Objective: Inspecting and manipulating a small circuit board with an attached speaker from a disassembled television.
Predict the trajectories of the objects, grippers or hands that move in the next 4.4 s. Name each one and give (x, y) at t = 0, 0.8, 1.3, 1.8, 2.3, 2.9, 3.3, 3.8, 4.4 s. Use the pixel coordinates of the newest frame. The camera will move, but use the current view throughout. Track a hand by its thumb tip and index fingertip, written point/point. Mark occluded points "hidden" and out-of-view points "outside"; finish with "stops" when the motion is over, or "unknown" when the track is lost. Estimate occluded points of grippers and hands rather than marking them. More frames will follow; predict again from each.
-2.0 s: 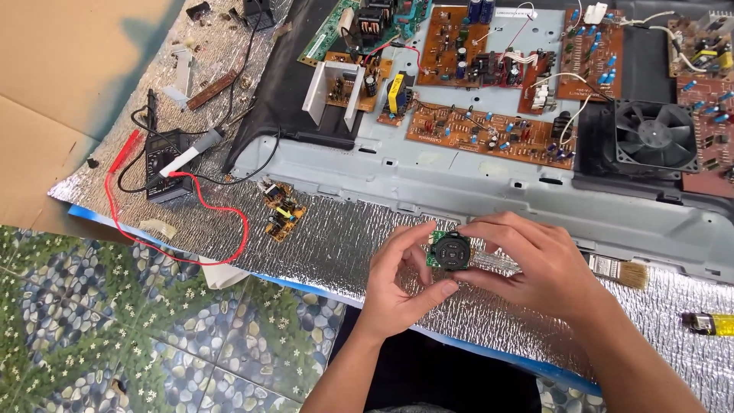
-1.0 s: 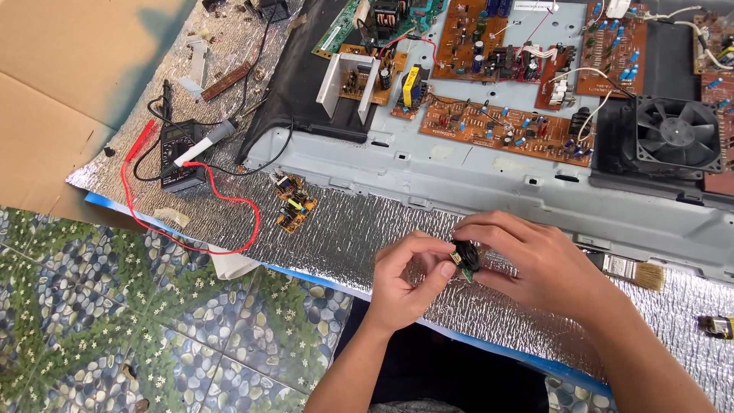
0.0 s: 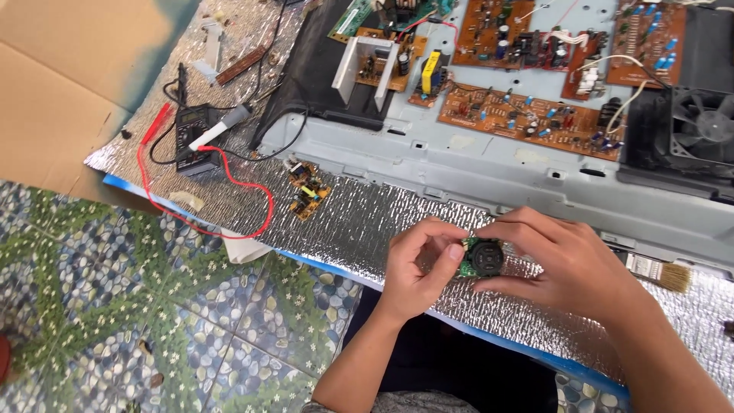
right hand: (481, 291)/(484, 236) (481, 282)/(483, 227) (482, 281)/(484, 233) (485, 281)/(483, 232) stops

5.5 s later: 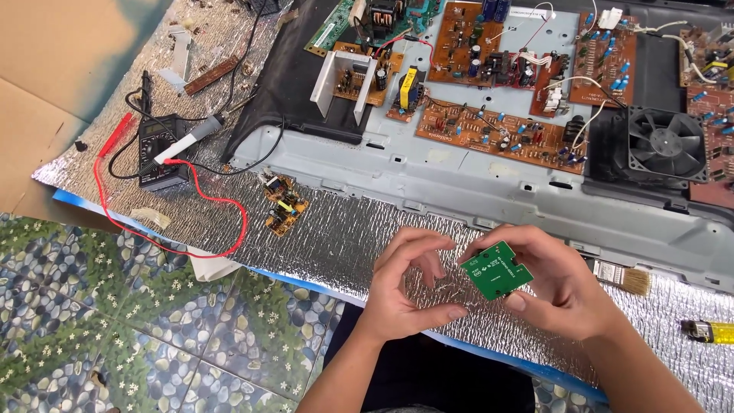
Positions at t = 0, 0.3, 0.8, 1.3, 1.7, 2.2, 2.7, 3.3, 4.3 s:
small green circuit board with round black speaker: (495, 271) (481, 272) (456, 252) (439, 255) (443, 253) (447, 261) (445, 254) (440, 257) (436, 257)
left hand: (466, 312)/(449, 243) (464, 311)/(442, 243) (441, 258)/(438, 247) (427, 252)/(426, 250) (432, 260)/(430, 247) (432, 256)/(427, 245) (432, 263)/(425, 251) (433, 266)/(425, 256) (426, 264)/(416, 259)
right hand: (509, 304)/(484, 246) (503, 301)/(465, 238) (484, 272)/(453, 234) (459, 266)/(438, 233) (458, 270)/(445, 239) (448, 287)/(444, 226) (451, 272)/(443, 226) (445, 271)/(441, 240) (441, 267)/(436, 239)

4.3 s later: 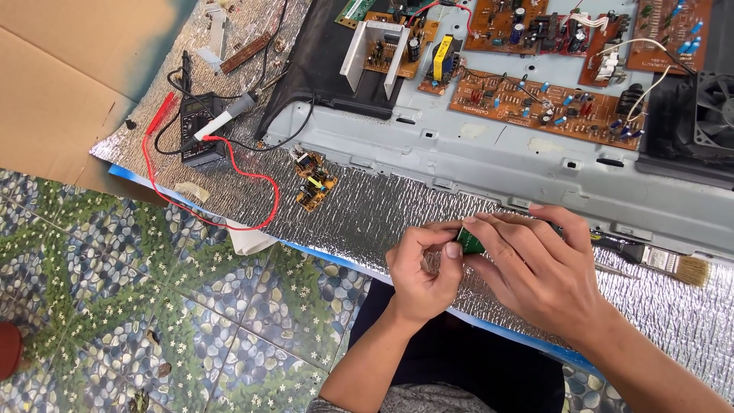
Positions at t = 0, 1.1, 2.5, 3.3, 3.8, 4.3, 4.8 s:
small green circuit board with round black speaker: (470, 240) (507, 226) (499, 271) (524, 276) (504, 251) (502, 244) (488, 233)
left hand: (459, 246)/(448, 241) (473, 244)/(475, 220) (479, 266)/(484, 252) (480, 274)/(485, 254) (491, 257)/(482, 244) (482, 236)/(487, 231) (463, 228)/(474, 249)
right hand: (475, 250)/(470, 220) (513, 240)/(498, 195) (502, 285)/(486, 252) (507, 315)/(510, 247) (510, 269)/(482, 234) (497, 255)/(499, 227) (500, 243)/(493, 218)

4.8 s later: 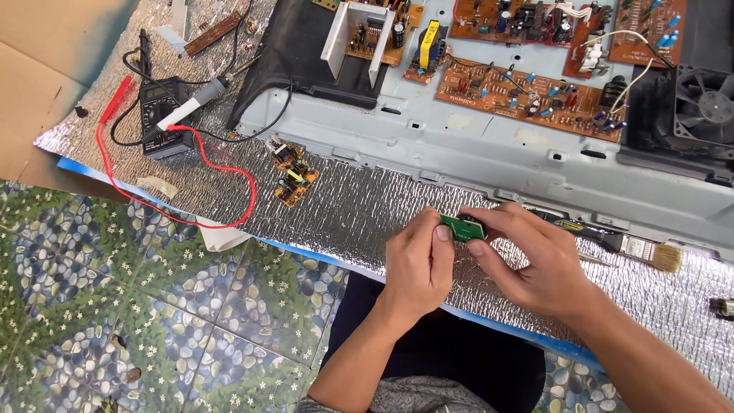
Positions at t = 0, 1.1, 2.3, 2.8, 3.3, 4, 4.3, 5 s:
left hand: (437, 224)/(448, 244) (446, 228)/(457, 224) (442, 240)/(453, 231) (444, 238)/(459, 234) (425, 222)/(448, 206) (453, 239)/(451, 220) (464, 245)/(456, 224) (454, 233)/(455, 226)
right hand: (474, 238)/(467, 213) (470, 231)/(466, 214) (465, 227)/(459, 216) (472, 225)/(464, 212) (472, 234)/(464, 218) (466, 237)/(466, 197) (462, 243)/(469, 213) (470, 227)/(468, 220)

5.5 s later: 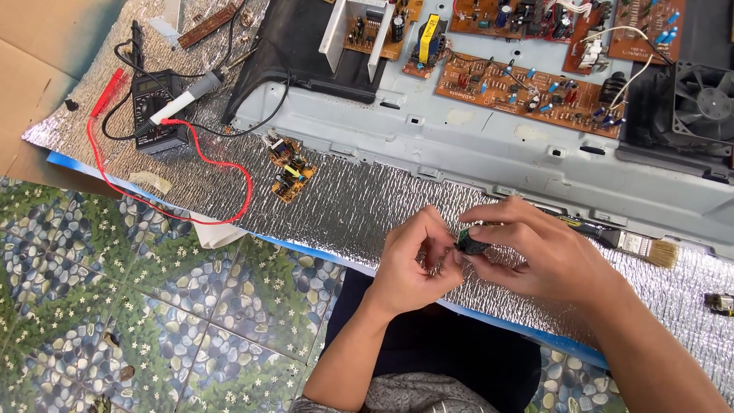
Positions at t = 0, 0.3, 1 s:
left hand: (458, 258)/(448, 250) (460, 261)/(448, 252) (454, 274)/(451, 257)

